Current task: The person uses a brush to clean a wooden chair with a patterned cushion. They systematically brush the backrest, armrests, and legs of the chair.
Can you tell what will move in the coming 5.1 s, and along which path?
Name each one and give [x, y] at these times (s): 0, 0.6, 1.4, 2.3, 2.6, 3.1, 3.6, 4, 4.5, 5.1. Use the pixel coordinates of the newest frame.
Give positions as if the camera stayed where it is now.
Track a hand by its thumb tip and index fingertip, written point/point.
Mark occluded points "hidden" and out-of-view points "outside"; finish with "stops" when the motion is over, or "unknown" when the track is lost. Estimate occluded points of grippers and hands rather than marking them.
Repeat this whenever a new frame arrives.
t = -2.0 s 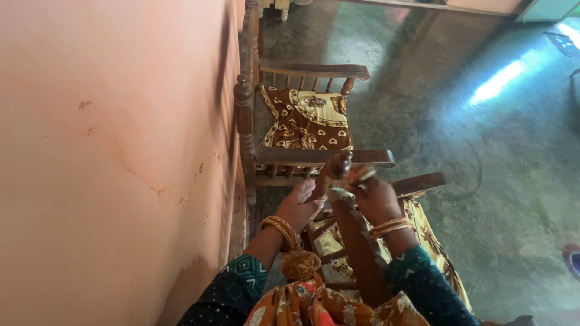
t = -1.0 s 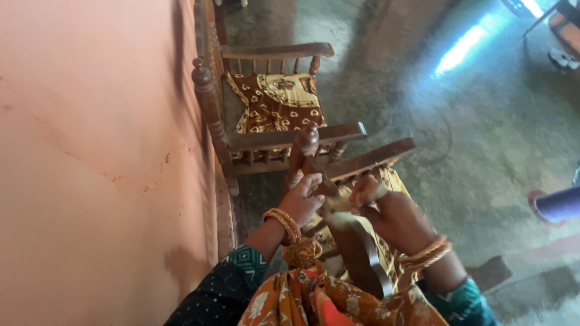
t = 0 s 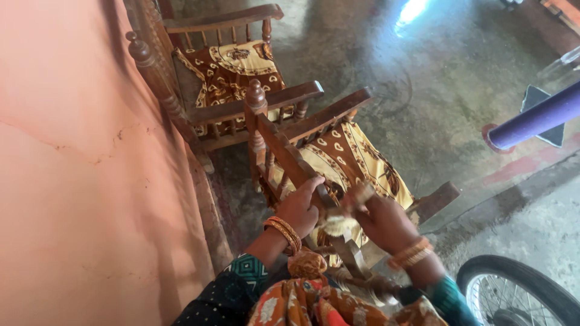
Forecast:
wooden-handled brush with pale bristles: [349, 208] [366, 244] [383, 265] [471, 279] [452, 308] [446, 298] [468, 308] [479, 314] outside [481, 302]
left hand: [309, 206]/[321, 177] [321, 229]/[329, 201] [364, 301]/[366, 268] [372, 318]/[374, 284] outside/[380, 292] outside/[368, 298] outside/[371, 301] outside/[379, 299] outside/[385, 291] [428, 288]/[398, 261]
right hand: [354, 212]/[352, 204] [372, 245]/[369, 244] [393, 270]/[390, 258] [453, 281]/[469, 274] [445, 303]/[445, 304] [445, 291]/[446, 293] [462, 306]/[473, 302] [467, 311]/[487, 311] outside/[476, 324] [470, 305]/[476, 295]

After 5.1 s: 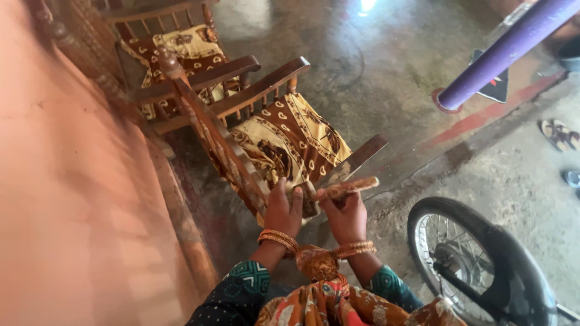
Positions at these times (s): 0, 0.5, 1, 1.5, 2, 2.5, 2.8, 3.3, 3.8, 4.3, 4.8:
wooden-handled brush with pale bristles: [333, 191] [376, 175] [422, 143] [441, 80] [428, 55] [441, 26] [464, 1] outside outside outside outside
left hand: [299, 190]/[282, 176] [309, 189]/[296, 183] [344, 179]/[335, 163] [366, 124]/[355, 108] [368, 97]/[352, 83] [390, 64]/[372, 56] [412, 45]/[395, 38] [392, 42]/[374, 40] [347, 14]/[331, 11] [327, 10]/[312, 13] [312, 7]/[304, 11]
right hand: [321, 193]/[334, 189] [373, 174]/[379, 168] [420, 141]/[423, 135] [438, 80]/[438, 75] [425, 57]/[426, 49] [453, 28]/[440, 23] [477, 2]/[460, 2] outside/[439, 5] outside outside outside

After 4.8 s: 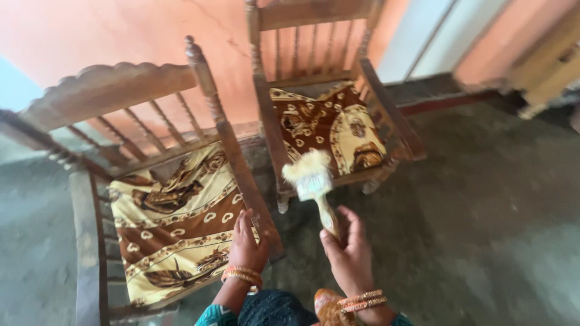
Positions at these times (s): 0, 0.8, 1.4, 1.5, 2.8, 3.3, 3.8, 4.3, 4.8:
wooden-handled brush with pale bristles: [319, 195] [284, 177] [276, 196] [270, 188] [246, 161] [243, 167] [256, 193] [257, 191] [239, 152]
left hand: [265, 232]/[249, 210] [271, 216]/[253, 203] [260, 219]/[256, 220] [260, 218]/[257, 220] [259, 222]/[260, 225] [258, 222]/[259, 225] [252, 232]/[250, 232] stops
right hand: [325, 233]/[335, 214] [299, 189]/[300, 180] [294, 199]/[287, 191] [288, 189]/[283, 183] [243, 152]/[245, 143] [243, 173]/[240, 167] [254, 193]/[253, 192] [258, 199]/[253, 192] [239, 155]/[237, 149]

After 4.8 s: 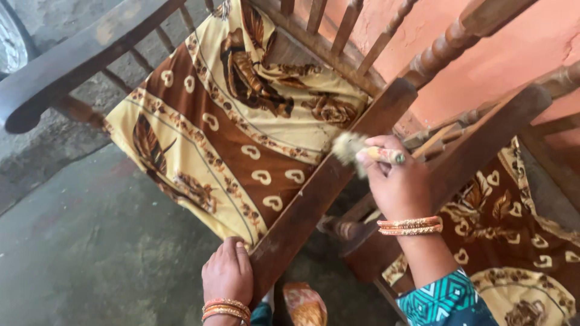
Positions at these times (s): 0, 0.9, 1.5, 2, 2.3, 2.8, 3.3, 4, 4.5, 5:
wooden-handled brush with pale bristles: [367, 153] [383, 112] [406, 95] [355, 170] [380, 140] [291, 258] [364, 193] [349, 222] [318, 274] [288, 276]
left hand: [240, 243]/[241, 244] [299, 175]/[291, 178] [298, 173]/[293, 176] [298, 172]/[294, 177] [298, 171]/[295, 177] [243, 231]/[241, 233] [231, 249]/[230, 248] [237, 245]/[234, 248] [284, 271]/[260, 227] [275, 288]/[259, 225]
right hand: [361, 156]/[371, 146] [371, 117]/[379, 103] [396, 96]/[410, 87] [348, 174]/[359, 161] [372, 144]/[385, 136] [282, 268]/[292, 254] [355, 195]/[367, 184] [340, 231]/[350, 216] [303, 290]/[320, 272] [268, 294]/[285, 277]

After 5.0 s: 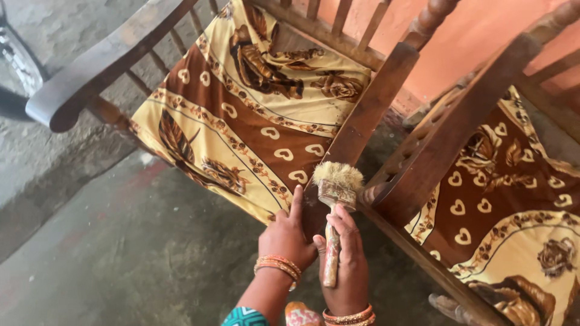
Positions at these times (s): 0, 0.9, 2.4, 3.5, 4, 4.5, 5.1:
wooden-handled brush with pale bristles: [334, 215] [334, 213] [399, 187] [377, 237] [343, 268] [351, 260] [355, 243]
wooden armchair with patterned cushion: [249, 113] [259, 109] [323, 124] [352, 217] stops
left hand: [318, 240]/[294, 185] [318, 242]/[301, 182] [335, 206]/[309, 201] [336, 261]/[337, 258] [319, 284]/[322, 282] [326, 281]/[322, 272] [324, 276]/[318, 266]
right hand: [318, 235]/[331, 215] [327, 248]/[332, 225] [400, 209]/[402, 194] [366, 241]/[376, 237] [337, 273]/[337, 274] [342, 264]/[344, 267] [344, 249]/[346, 246]

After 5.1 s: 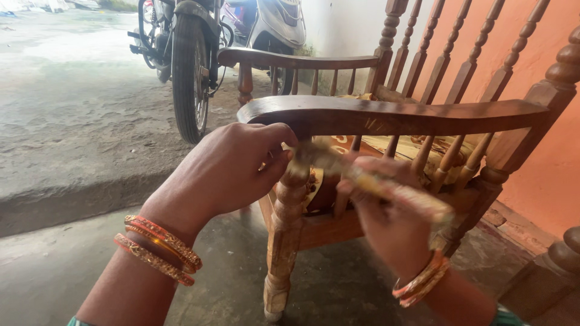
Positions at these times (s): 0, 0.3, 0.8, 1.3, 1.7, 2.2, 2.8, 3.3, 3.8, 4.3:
wooden-handled brush with pale bristles: [367, 179] [319, 231] [317, 240] [325, 220] [373, 180] [346, 199] [293, 271] [333, 236] [332, 229] [400, 179]
left hand: [288, 154]/[291, 146] [302, 182]/[302, 172] [303, 169]/[305, 154] [299, 178]/[301, 167] [299, 172]/[299, 158] [298, 163]/[298, 156] [296, 177]/[298, 168] [300, 197]/[300, 186] [299, 197]/[309, 181] [332, 183]/[337, 171]
right hand: [344, 185]/[350, 171] [317, 239]/[310, 229] [314, 245]/[312, 242] [320, 231]/[317, 223] [355, 186]/[358, 175] [329, 207]/[324, 201] [300, 269]/[285, 255] [325, 246]/[325, 228] [321, 236]/[324, 230] [379, 178]/[390, 158]

